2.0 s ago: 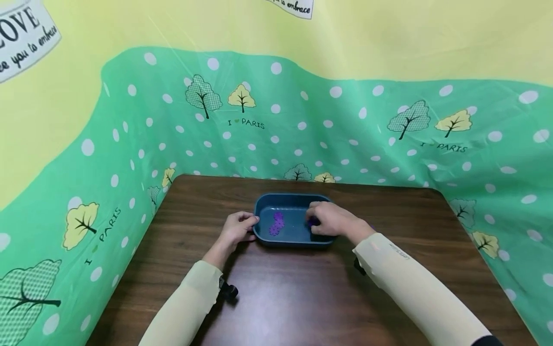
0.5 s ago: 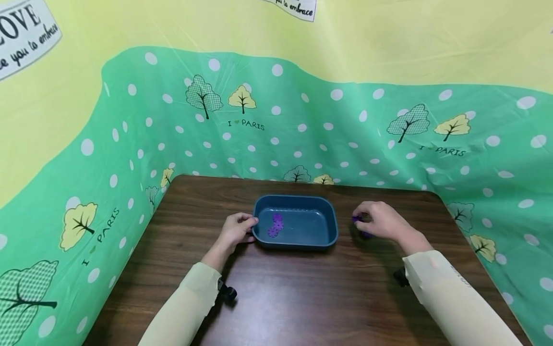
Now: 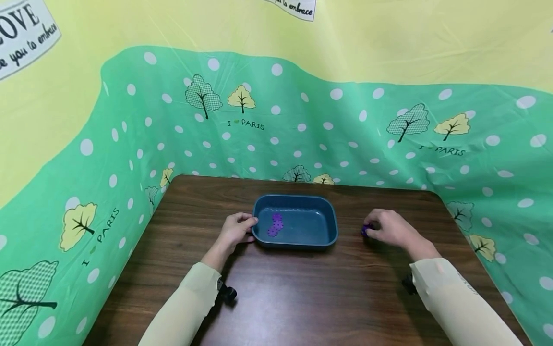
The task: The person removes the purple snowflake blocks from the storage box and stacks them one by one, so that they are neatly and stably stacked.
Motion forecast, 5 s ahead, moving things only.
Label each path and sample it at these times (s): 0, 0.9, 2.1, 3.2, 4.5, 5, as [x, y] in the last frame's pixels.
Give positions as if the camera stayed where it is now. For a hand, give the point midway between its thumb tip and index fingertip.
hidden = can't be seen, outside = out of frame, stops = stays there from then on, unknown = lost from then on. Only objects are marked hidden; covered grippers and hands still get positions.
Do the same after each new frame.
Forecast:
right hand: [375, 230] [374, 233] [357, 211] [313, 217] [283, 228] [284, 229]

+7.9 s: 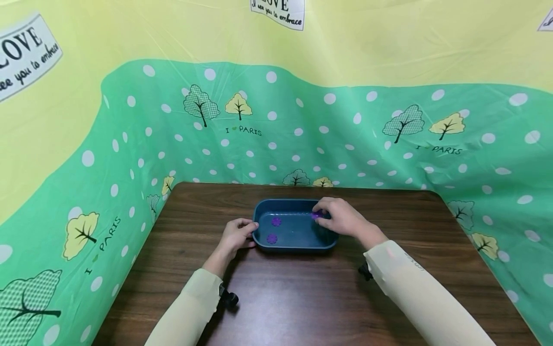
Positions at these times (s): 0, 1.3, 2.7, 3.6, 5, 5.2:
purple snowflake block: [316, 216] [363, 223] [367, 232] hidden [367, 231] [367, 231]
right hand: [323, 217] [371, 225] [377, 234] [359, 220] [300, 216] [294, 218]

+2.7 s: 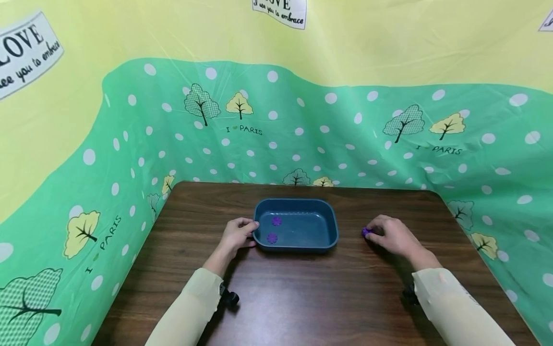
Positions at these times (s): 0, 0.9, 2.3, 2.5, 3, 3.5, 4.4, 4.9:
right hand: [377, 234] [359, 220] [301, 216] [294, 217] [284, 222] stops

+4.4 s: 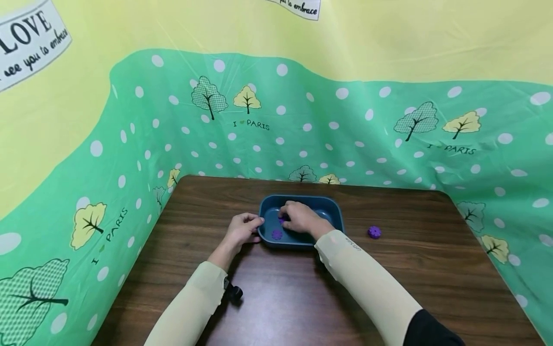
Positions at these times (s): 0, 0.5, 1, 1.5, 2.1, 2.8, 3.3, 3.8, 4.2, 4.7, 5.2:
purple snowflake block: [283, 218] [285, 218] [295, 216] [306, 215] [321, 218] [343, 216] [358, 221] [373, 226] [375, 229] stops
right hand: [287, 222] [289, 222] [299, 219] [311, 217] [326, 220] [348, 219] [364, 223] [380, 228] stops

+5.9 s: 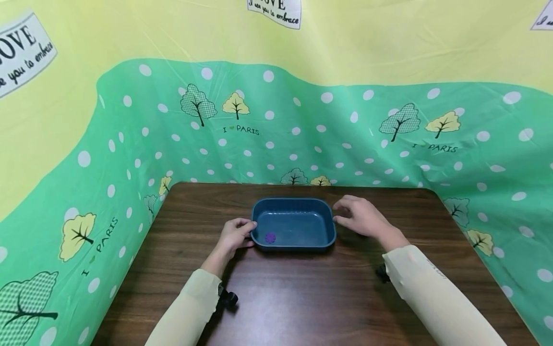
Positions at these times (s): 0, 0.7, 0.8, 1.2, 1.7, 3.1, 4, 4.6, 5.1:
right hand: [343, 215] [305, 218] [299, 220] [284, 229] [279, 236] stops

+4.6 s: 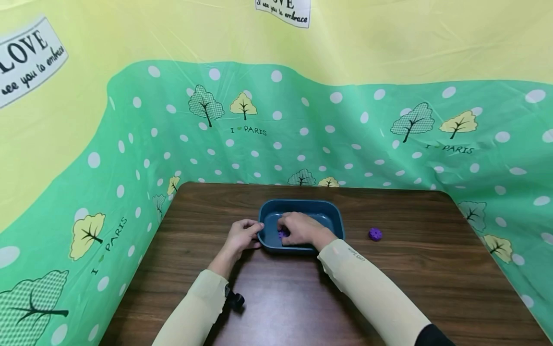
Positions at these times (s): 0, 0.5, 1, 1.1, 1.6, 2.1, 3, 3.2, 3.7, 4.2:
purple snowflake block: [283, 235] [283, 235] [288, 230] [290, 230] [301, 227] [313, 223] [338, 223] [344, 223] [364, 226] [375, 231]
right hand: [288, 238] [289, 239] [293, 235] [294, 235] [305, 230] [318, 226] [345, 225] [352, 225] [372, 229] [385, 234]

